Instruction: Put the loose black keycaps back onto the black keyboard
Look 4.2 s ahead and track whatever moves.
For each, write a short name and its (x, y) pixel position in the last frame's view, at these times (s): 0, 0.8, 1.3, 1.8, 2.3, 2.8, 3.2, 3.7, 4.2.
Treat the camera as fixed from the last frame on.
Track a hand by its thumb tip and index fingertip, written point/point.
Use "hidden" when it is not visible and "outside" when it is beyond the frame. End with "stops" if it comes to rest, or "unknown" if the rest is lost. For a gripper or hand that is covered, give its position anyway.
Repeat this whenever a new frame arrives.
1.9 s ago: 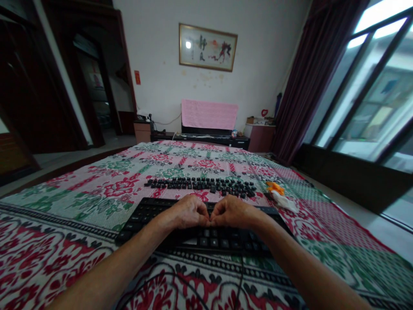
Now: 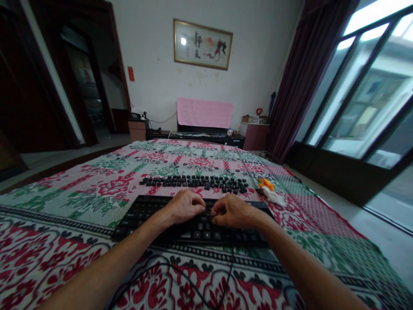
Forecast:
black keycap: hidden hidden hidden (225, 190) (225, 190) (225, 190) (226, 190) (223, 191) (222, 206)
left hand: (204, 208)/(205, 210) (210, 216)/(209, 217) (208, 219)/(209, 218) (207, 216)/(208, 218) (207, 216)/(207, 217) (206, 213)/(208, 217) (215, 192)/(218, 193) (215, 192)/(218, 193) (225, 203)/(218, 204)
right hand: (218, 221)/(214, 221) (217, 219)/(215, 221) (217, 217)/(218, 223) (216, 216)/(216, 222) (216, 217)/(218, 222) (226, 207)/(225, 213) (233, 189)/(228, 189) (227, 192)/(225, 190) (226, 212)/(226, 214)

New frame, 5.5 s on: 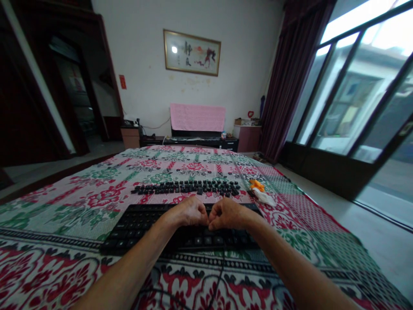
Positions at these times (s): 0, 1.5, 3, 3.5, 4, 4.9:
left hand: (208, 224)/(205, 225) (208, 224)/(205, 226) (208, 218)/(205, 222) (205, 209)/(203, 214) (206, 219)/(204, 222) (204, 217)/(203, 220)

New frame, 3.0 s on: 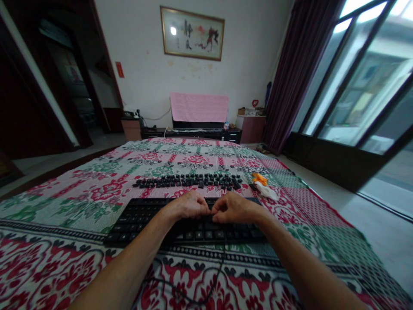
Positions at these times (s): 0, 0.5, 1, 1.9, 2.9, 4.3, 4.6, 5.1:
black keycap: (211, 214) (211, 218) (208, 218) (208, 218) (211, 216) (208, 218) (209, 217) (222, 196)
left hand: (208, 212)/(206, 216) (206, 204)/(204, 208) (207, 214)/(205, 216) (204, 211)/(204, 214) (203, 209)/(205, 212) (206, 218)/(205, 219) stops
right hand: (217, 220)/(215, 221) (218, 220)/(215, 220) (214, 222)/(214, 223) (214, 221)/(217, 225) (215, 217)/(221, 221) (214, 220)/(216, 224) (214, 219)/(215, 224) (227, 197)/(227, 205)

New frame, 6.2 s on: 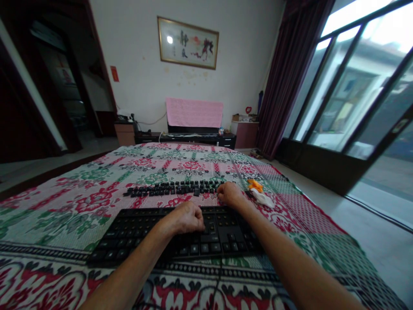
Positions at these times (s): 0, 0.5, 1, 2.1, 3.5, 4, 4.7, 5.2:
black keycap: hidden hidden hidden (240, 194) (240, 196) (240, 196) (248, 201) (246, 204)
left hand: (202, 228)/(200, 230) (202, 228)/(200, 229) (202, 228)/(201, 230) (203, 229)/(201, 232) (202, 228)/(199, 230) (202, 228)/(199, 230) (202, 228)/(200, 230) (213, 221)/(213, 224)
right hand: (222, 195)/(218, 195) (223, 196)/(219, 195) (224, 198)/(221, 198) (243, 196)/(239, 196) (245, 199)/(240, 199) (246, 200)/(241, 200) (253, 203)/(248, 203) (251, 208)/(246, 207)

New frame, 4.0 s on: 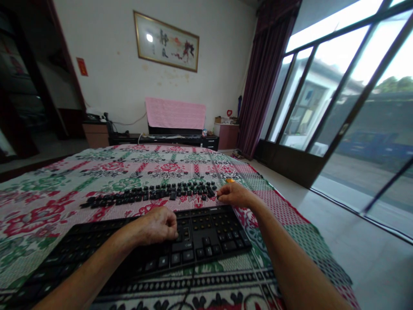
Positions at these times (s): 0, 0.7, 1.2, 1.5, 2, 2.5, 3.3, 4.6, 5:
black keycap: (217, 196) (224, 200) (222, 204) (220, 220) (218, 229) (219, 229) (218, 230) hidden hidden
left hand: (175, 235)/(172, 237) (174, 235)/(173, 237) (185, 226)/(187, 229) (201, 220)/(202, 223) (200, 220)/(201, 223) (219, 229)/(215, 230) (222, 225)/(213, 230) (199, 207)/(197, 211) (201, 210)/(199, 213)
right hand: (222, 199)/(218, 200) (229, 202)/(225, 203) (226, 208)/(222, 207) (228, 225)/(222, 221) (224, 233)/(220, 229) (224, 231)/(224, 231) (225, 231)/(222, 230) (206, 197)/(204, 196) (206, 200)/(205, 199)

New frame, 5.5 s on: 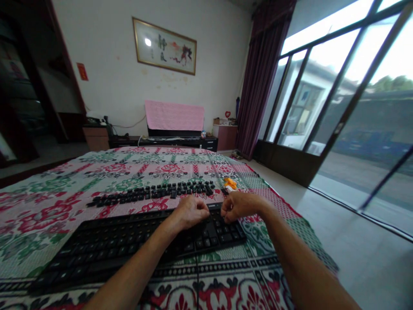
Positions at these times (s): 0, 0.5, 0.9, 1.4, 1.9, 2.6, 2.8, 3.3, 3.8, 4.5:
black keycap: (223, 215) (223, 221) (224, 223) (224, 223) (224, 223) (224, 224) (224, 225) (222, 225) (223, 221) (221, 221)
left hand: (207, 213)/(208, 216) (216, 223)/(223, 224) (219, 225)/(226, 226) (218, 225)/(227, 226) (217, 224)/(226, 227) (217, 226)/(224, 229) (216, 226)/(224, 229) (216, 226)/(225, 227) (217, 225)/(224, 221) (216, 224)/(221, 222)

